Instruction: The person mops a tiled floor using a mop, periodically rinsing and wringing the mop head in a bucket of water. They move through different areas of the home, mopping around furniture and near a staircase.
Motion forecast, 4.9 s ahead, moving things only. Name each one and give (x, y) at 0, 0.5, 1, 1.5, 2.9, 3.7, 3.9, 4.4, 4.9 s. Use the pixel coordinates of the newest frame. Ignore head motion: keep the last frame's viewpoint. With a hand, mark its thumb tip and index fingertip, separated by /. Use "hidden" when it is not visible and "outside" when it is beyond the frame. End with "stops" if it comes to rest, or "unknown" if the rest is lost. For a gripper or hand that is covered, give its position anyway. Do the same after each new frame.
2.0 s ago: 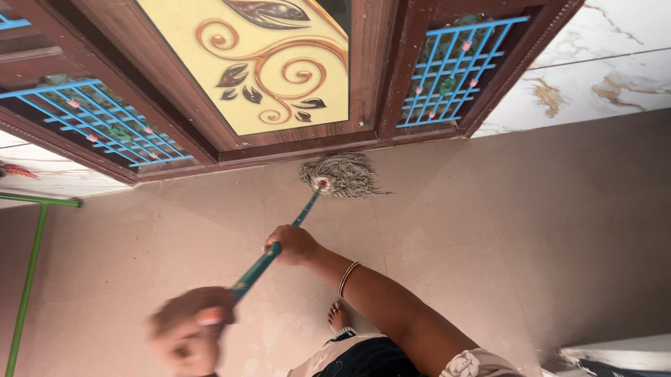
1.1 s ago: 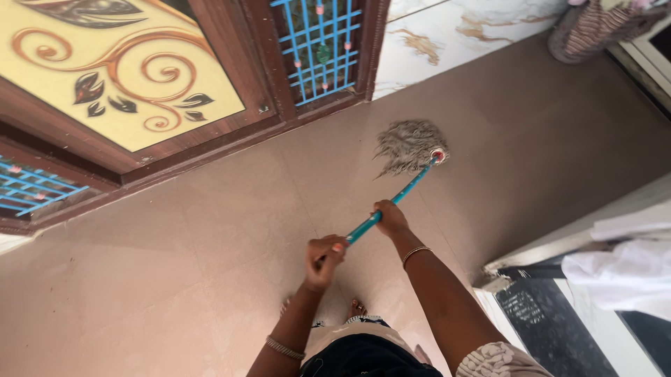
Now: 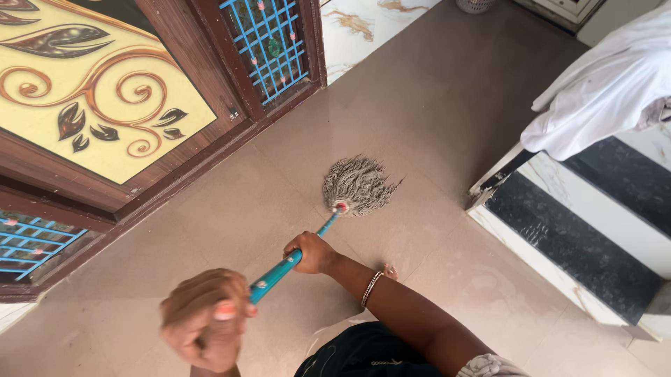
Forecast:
string mop with teal handle: (321, 231) (409, 210) (503, 180) (491, 215) (494, 341) outside outside outside outside
left hand: (228, 298)/(240, 316) (327, 266)/(328, 279) (488, 221)/(475, 233) (475, 259)/(455, 276) outside outside outside outside outside
right hand: (288, 262)/(292, 261) (370, 236)/(369, 234) (456, 205)/(465, 206) (432, 228)/(441, 229) (426, 316)/(429, 315) outside outside outside outside

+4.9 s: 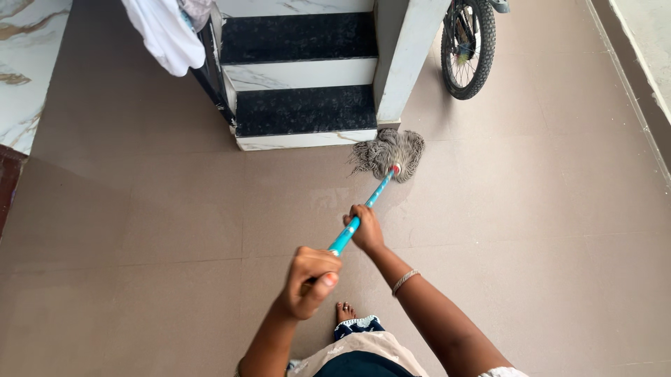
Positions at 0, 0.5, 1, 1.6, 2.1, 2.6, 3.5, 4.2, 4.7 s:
string mop with teal handle: (370, 202) (244, 312) outside outside outside outside outside outside outside
left hand: (333, 279)/(315, 287) outside outside outside outside outside outside outside outside
right hand: (345, 218)/(353, 219) (232, 305)/(248, 307) outside/(162, 375) outside outside (42, 360)/(26, 345) outside outside outside

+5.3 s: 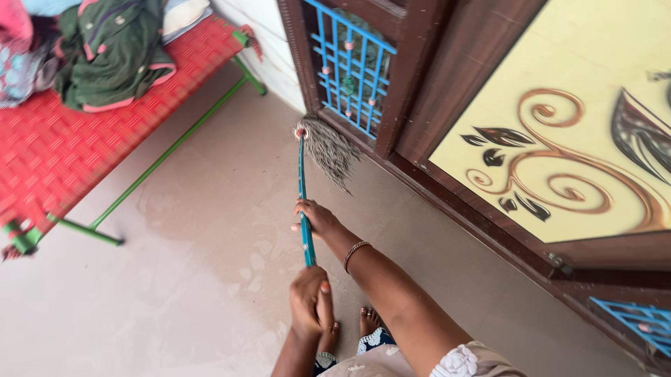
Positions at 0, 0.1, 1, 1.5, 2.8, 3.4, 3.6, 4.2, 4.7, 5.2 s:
string mop with teal handle: (302, 194) (297, 198) (271, 187) (221, 116) (143, 112) (2, 225) outside (30, 306) (219, 243) (140, 320)
left hand: (327, 282)/(328, 291) (319, 279)/(322, 287) (304, 266)/(298, 276) (221, 152)/(215, 164) (123, 141)/(123, 160) outside outside outside (109, 366)/(139, 374) outside
right hand: (295, 230)/(299, 214) (286, 234)/(294, 221) (270, 212)/(284, 212) (244, 158)/(234, 131) (171, 153)/(186, 150) (54, 260)/(72, 250) (17, 307)/(36, 299) (57, 346)/(65, 340) (236, 257)/(245, 251) (165, 310)/(187, 307)

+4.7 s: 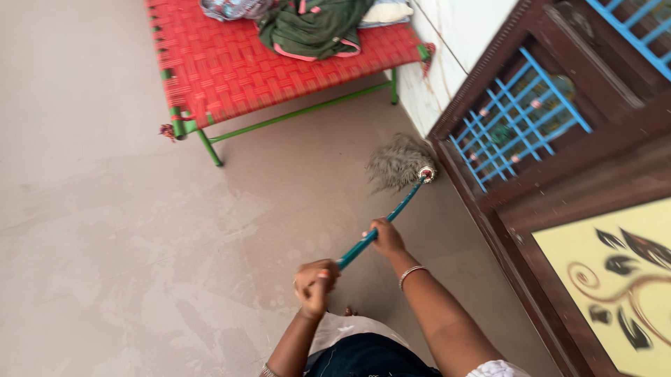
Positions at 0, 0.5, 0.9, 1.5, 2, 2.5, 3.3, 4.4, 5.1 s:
string mop with teal handle: (391, 216) (346, 247) (177, 283) (104, 338) (251, 341) outside outside outside outside
left hand: (323, 271)/(323, 290) (277, 327)/(260, 335) outside outside outside outside outside outside outside
right hand: (363, 232)/(373, 231) (316, 246)/(330, 254) (178, 295)/(195, 296) (105, 344)/(117, 349) (229, 324)/(232, 323) outside outside outside outside

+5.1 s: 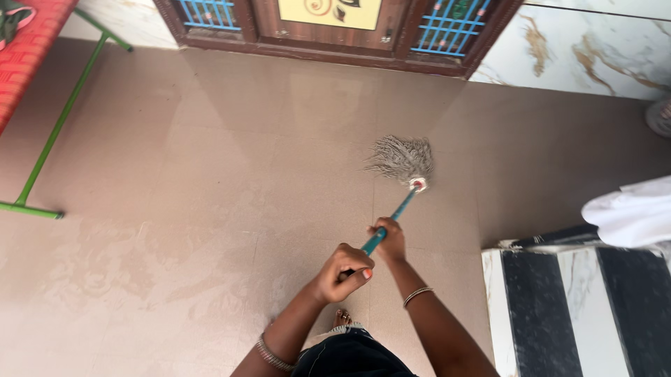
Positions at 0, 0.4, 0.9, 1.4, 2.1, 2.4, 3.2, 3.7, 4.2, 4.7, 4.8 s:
string mop with teal handle: (395, 216) (303, 236) (123, 294) (102, 347) outside outside outside outside outside outside outside
left hand: (368, 273)/(349, 280) (278, 356)/(263, 362) outside outside outside outside outside outside unknown
right hand: (368, 228)/(378, 230) (287, 239)/(299, 249) (140, 308)/(150, 310) (93, 359)/(96, 360) (309, 356)/(316, 357) outside outside outside outside outside outside

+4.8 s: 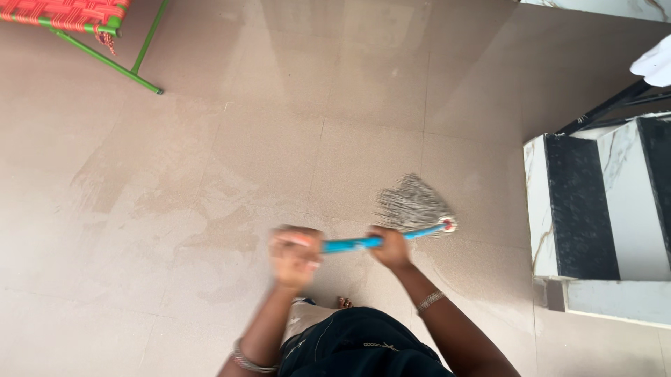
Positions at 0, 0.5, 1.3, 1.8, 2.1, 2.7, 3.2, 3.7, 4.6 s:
string mop with teal handle: (406, 236) (398, 228) (78, 300) (66, 223) (73, 145) (48, 98) outside (50, 140) outside
left hand: (289, 247)/(308, 246) (269, 240)/(278, 254) outside (16, 342)/(11, 350) (84, 218)/(77, 228) (61, 131)/(58, 147) outside (69, 160)/(72, 163) outside
right hand: (368, 242)/(369, 238) (365, 215)/(370, 215) (109, 317)/(131, 312) (97, 245)/(112, 246) (115, 183)/(119, 177) (71, 133)/(81, 131) (28, 164)/(43, 170) (105, 177)/(83, 153) (25, 335)/(51, 324)

